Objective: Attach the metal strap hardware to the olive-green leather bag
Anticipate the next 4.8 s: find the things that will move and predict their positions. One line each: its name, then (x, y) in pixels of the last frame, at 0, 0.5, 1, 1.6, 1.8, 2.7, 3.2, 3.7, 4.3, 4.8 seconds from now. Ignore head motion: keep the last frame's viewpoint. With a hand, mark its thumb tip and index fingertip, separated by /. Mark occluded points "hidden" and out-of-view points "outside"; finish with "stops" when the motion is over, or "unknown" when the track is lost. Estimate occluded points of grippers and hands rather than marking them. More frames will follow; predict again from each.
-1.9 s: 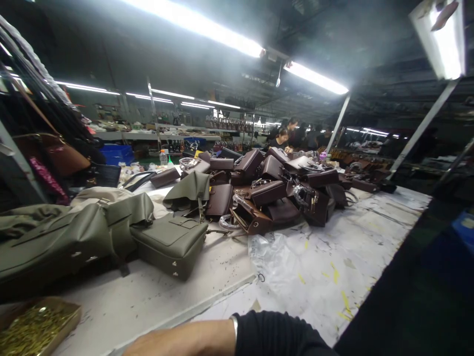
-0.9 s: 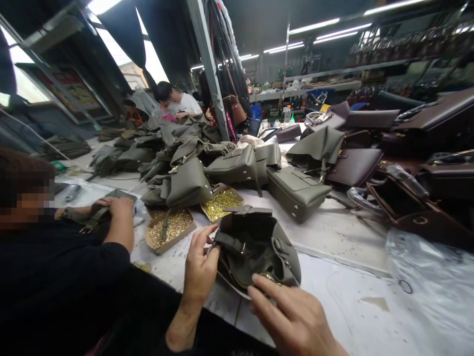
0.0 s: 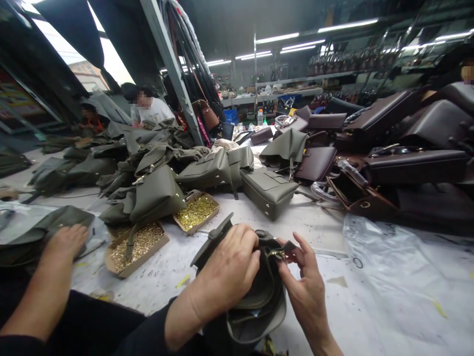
olive-green leather bag: (250, 289) (251, 290) (241, 296) (225, 303) (227, 302) (212, 296) (203, 275) (196, 259) (196, 257) hidden
left hand: (256, 257)/(259, 253) (261, 249)/(269, 247) (255, 256)/(266, 258) (242, 283)/(260, 280) (243, 274)/(256, 275) (221, 263)/(228, 257) unknown
right hand: (281, 260)/(292, 236) (284, 272)/(279, 277) (275, 312)/(263, 311) (269, 306)/(258, 301) (269, 309)/(258, 302) (243, 284)/(240, 283) (217, 215)/(218, 215) (203, 222)/(200, 224) (197, 216)/(196, 219) (200, 198)/(210, 203)

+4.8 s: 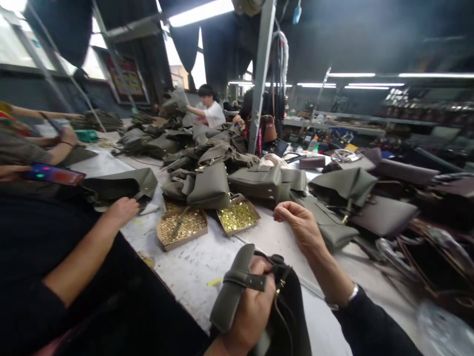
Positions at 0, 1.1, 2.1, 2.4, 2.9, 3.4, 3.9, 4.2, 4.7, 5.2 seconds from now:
olive-green leather bag: hidden (277, 321) (280, 324) (282, 326) (283, 330) (259, 323) (275, 333) (283, 331) (308, 338) (308, 338)
small gold metal rivet: (276, 216) (295, 295) (298, 296) hidden hidden hidden hidden hidden hidden hidden
right hand: (276, 208)/(277, 215) (300, 297)/(301, 302) (303, 297)/(306, 305) (303, 295)/(311, 302) (304, 307)/(302, 307) (281, 304)/(281, 314) (300, 285)/(299, 293) (310, 284)/(309, 291) (343, 299)/(331, 299) (321, 288)/(314, 287)

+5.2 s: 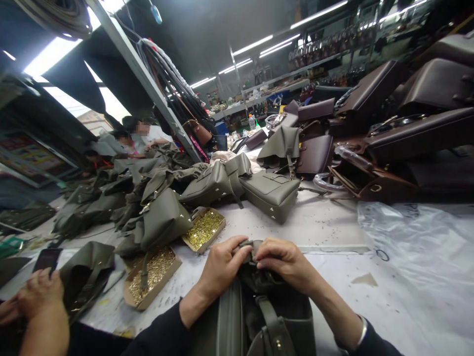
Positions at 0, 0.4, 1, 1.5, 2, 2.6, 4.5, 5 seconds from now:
olive-green leather bag: (263, 311) (251, 318) (245, 319) (247, 319) (248, 315) (252, 316) (255, 284) (255, 327)
left hand: (248, 248)/(250, 241) (237, 245)/(242, 249) (237, 248)/(241, 249) (240, 251)/(244, 248) (240, 251)/(246, 248) (242, 252)/(249, 251) unknown
right hand: (258, 263)/(256, 264) (243, 263)/(242, 267) (239, 270)/(236, 272) (247, 264)/(242, 264) (251, 262)/(245, 264) (251, 261)/(252, 261) (249, 258)/(247, 247) (251, 258)/(245, 250)

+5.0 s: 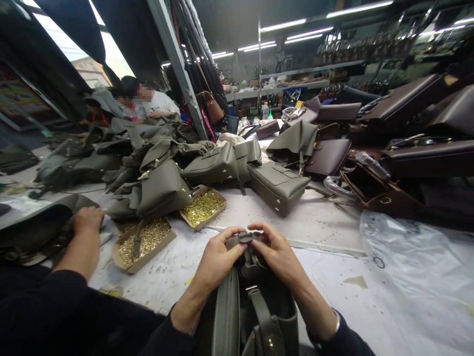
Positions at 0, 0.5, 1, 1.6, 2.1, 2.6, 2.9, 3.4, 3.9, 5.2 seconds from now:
olive-green leather bag: (252, 307) (246, 308) (245, 309) (246, 309) (245, 308) (246, 307) (246, 310) (243, 306) (246, 301) (239, 296)
left hand: (245, 245)/(247, 234) (238, 244)/(237, 232) (234, 245)/(233, 235) (234, 247)/(236, 236) (232, 250)/(237, 234) (231, 251)/(237, 235) (230, 250)/(236, 235) (228, 242)/(230, 234) (234, 238)/(235, 236) unknown
right hand: (254, 243)/(249, 234) (247, 275)/(241, 267) (243, 274)/(244, 280) (244, 246)/(230, 238) (241, 237)/(238, 242) (241, 239)/(238, 242) (239, 243)/(236, 242) (238, 244)/(236, 237) (240, 243)/(239, 236) (236, 248)/(236, 240)

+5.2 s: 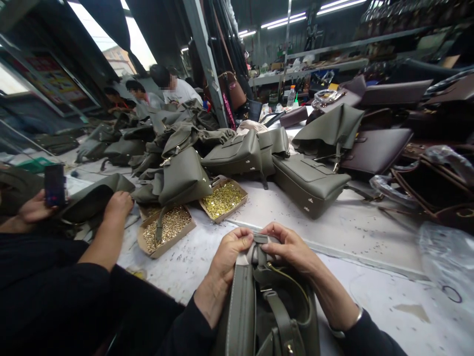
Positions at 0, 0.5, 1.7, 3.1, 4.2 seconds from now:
right hand: (263, 249)/(261, 238) (261, 246)/(261, 237) (263, 245)/(260, 237) (266, 234)/(263, 241) (271, 244)/(271, 248)

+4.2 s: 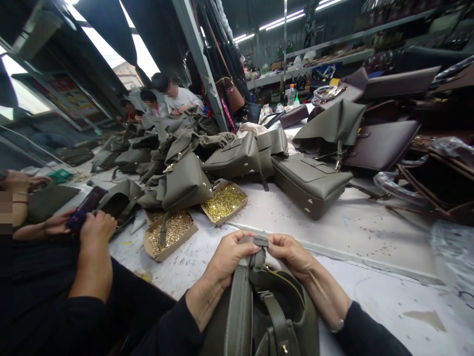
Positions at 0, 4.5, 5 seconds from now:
olive-green leather bag: (263, 307) hidden (267, 270)
right hand: (267, 247)/(270, 251) (174, 297)/(192, 295) unknown

